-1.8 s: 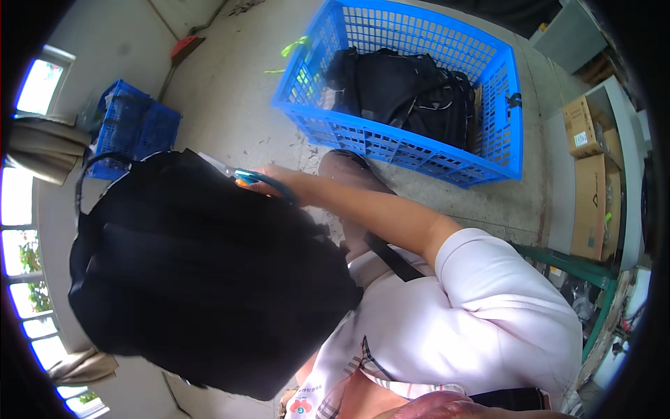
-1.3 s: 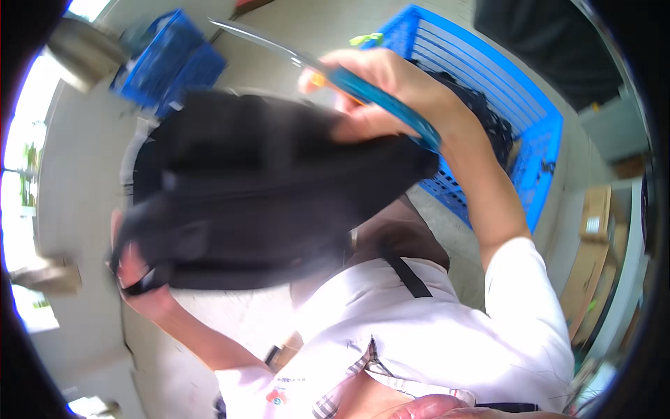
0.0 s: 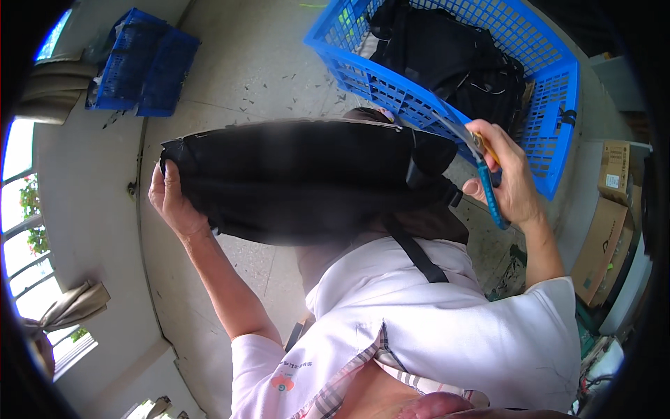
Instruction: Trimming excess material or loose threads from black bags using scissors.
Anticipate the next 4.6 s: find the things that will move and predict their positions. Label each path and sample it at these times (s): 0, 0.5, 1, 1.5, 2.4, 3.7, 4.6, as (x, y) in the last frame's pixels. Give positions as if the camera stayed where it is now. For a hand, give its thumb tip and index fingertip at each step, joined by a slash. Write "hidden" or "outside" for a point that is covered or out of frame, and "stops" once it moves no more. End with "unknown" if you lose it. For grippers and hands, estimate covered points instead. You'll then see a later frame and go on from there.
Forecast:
scissors with teal and yellow handles: (474, 145) (371, 117) (350, 117) (342, 118) (308, 116) (287, 130) (280, 126)
black backpack panel with straps: (309, 180) (291, 192) (288, 192) (292, 191) (287, 192) (264, 231) (278, 232)
left hand: (168, 158)/(179, 150) (168, 182)/(180, 173) (176, 174)/(191, 165) (186, 166)/(194, 159) (186, 168)/(201, 163) (212, 192)/(210, 184) (238, 194)/(230, 189)
right hand: (456, 190)/(470, 132) (384, 172)/(375, 102) (360, 160)/(352, 102) (353, 162)/(342, 101) (323, 159)/(310, 102) (309, 181)/(295, 117) (316, 180)/(304, 103)

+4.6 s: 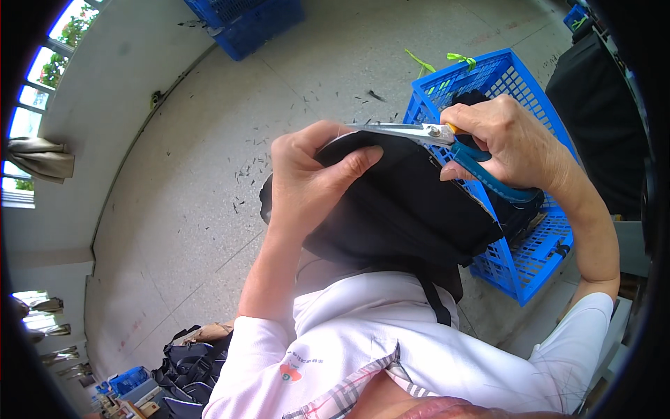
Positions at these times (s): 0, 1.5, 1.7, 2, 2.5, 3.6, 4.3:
scissors with teal and yellow handles: (437, 134) outside outside (224, 50) (257, 67) (499, 205) (593, 163)
black backpack panel with straps: (387, 204) (195, 337) outside outside outside hidden hidden
black backpack panel with straps: (513, 204) hidden hidden hidden hidden (486, 168) (545, 175)
left hand: (377, 155)/(365, 147) (157, 334)/(151, 322) unknown
right hand: (443, 183)/(456, 132) outside unknown

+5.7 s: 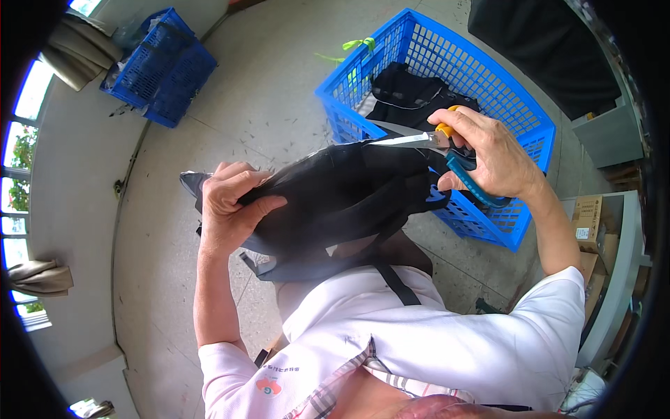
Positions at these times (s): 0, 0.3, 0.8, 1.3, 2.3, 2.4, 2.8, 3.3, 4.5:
scissors with teal and yellow handles: (437, 140) (427, 142) (430, 151) (426, 150) (431, 159) (435, 162) (398, 154) (446, 160) (420, 164)
black backpack panel with straps: (325, 204) (321, 203) (317, 201) (319, 204) (322, 219) (324, 219) (317, 219) stops
left hand: (286, 201)/(276, 181) (283, 202)/(272, 183) (280, 198)/(269, 178) (282, 200)/(276, 182) (303, 210)/(292, 192) (306, 211)/(296, 194) (273, 214)/(259, 186) (201, 216)/(189, 206) (204, 212)/(194, 205)
right hand: (434, 198)/(435, 125) (429, 196)/(429, 127) (429, 197)/(435, 142) (427, 192)/(435, 137) (432, 191)/(432, 137) (434, 190)/(434, 139) (399, 197)/(388, 156) (448, 214)/(436, 151) (436, 217)/(426, 151)

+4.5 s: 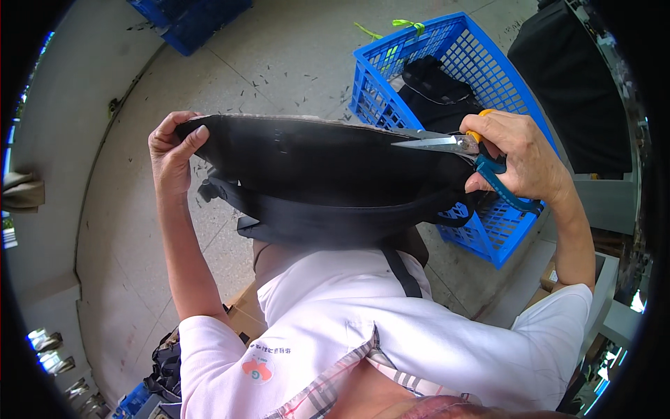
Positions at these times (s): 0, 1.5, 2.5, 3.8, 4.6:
scissors with teal and yellow handles: (463, 145) (406, 124) (358, 129) (309, 137) (307, 142)
black backpack panel with straps: (330, 176) (303, 178) (282, 187) (271, 195) (268, 201)
left hand: (206, 130)/(197, 119) (216, 141)/(206, 131) (214, 156)/(205, 151) (213, 171)/(208, 163) (217, 181)/(209, 162)
right hand: (464, 202)/(470, 136) (408, 178)/(422, 121) (366, 186)/(378, 123) (316, 189)/(328, 129) (307, 194)/(330, 143)

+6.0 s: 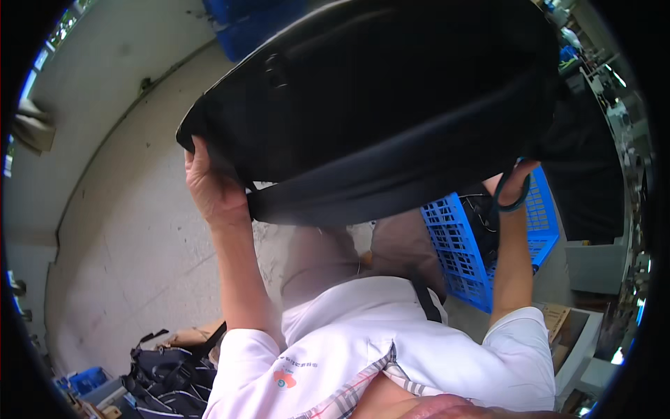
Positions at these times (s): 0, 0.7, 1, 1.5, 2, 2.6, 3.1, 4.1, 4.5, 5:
scissors with teal and yellow handles: (513, 183) (455, 176) (464, 201) (487, 225) (416, 168) (405, 161) (392, 156) (477, 208) (451, 214) (473, 210)
black backpack panel with straps: (377, 110) (371, 186) (361, 189) (354, 199) (359, 199) (343, 199) (343, 199) (340, 205) (332, 208) (349, 205)
left hand: (197, 129)/(202, 115) (318, 118)/(292, 50) (313, 105)/(309, 99) (278, 104)/(274, 94) (289, 123)/(281, 107) (275, 133)/(267, 119) (280, 134)/(271, 122) (231, 124)/(233, 111) (219, 129)/(223, 110) (249, 122)/(251, 103)
right hand: (534, 166)/(510, 144) (436, 223)/(433, 178) (445, 211)/(466, 184) (461, 233)/(482, 208) (413, 220)/(418, 164) (401, 206)/(408, 158) (391, 208)/(396, 153) (464, 223)/(466, 205) (447, 248)/(449, 208) (465, 231)/(463, 201)

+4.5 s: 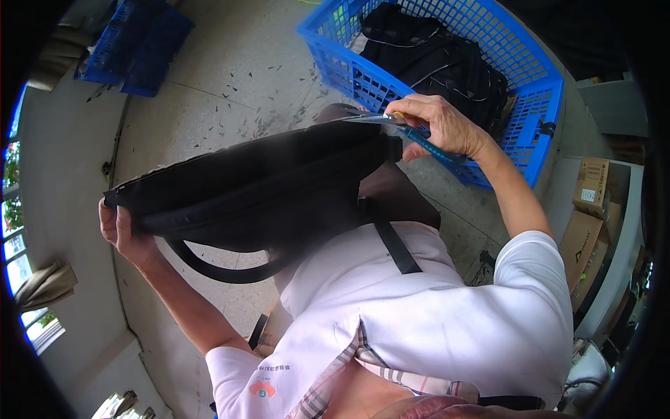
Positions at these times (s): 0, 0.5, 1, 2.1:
scissors with teal and yellow handles: (392, 122) (413, 105) (248, 92) (238, 105)
black backpack panel with straps: (256, 189) (256, 185) (207, 201) (201, 211)
left hand: (121, 209)/(113, 195) (124, 195)/(119, 179) (147, 167)/(123, 154) (157, 162)/(132, 152)
right hand: (403, 167)/(389, 112) (410, 140)/(399, 97) (268, 158)/(258, 80) (252, 165)/(248, 95)

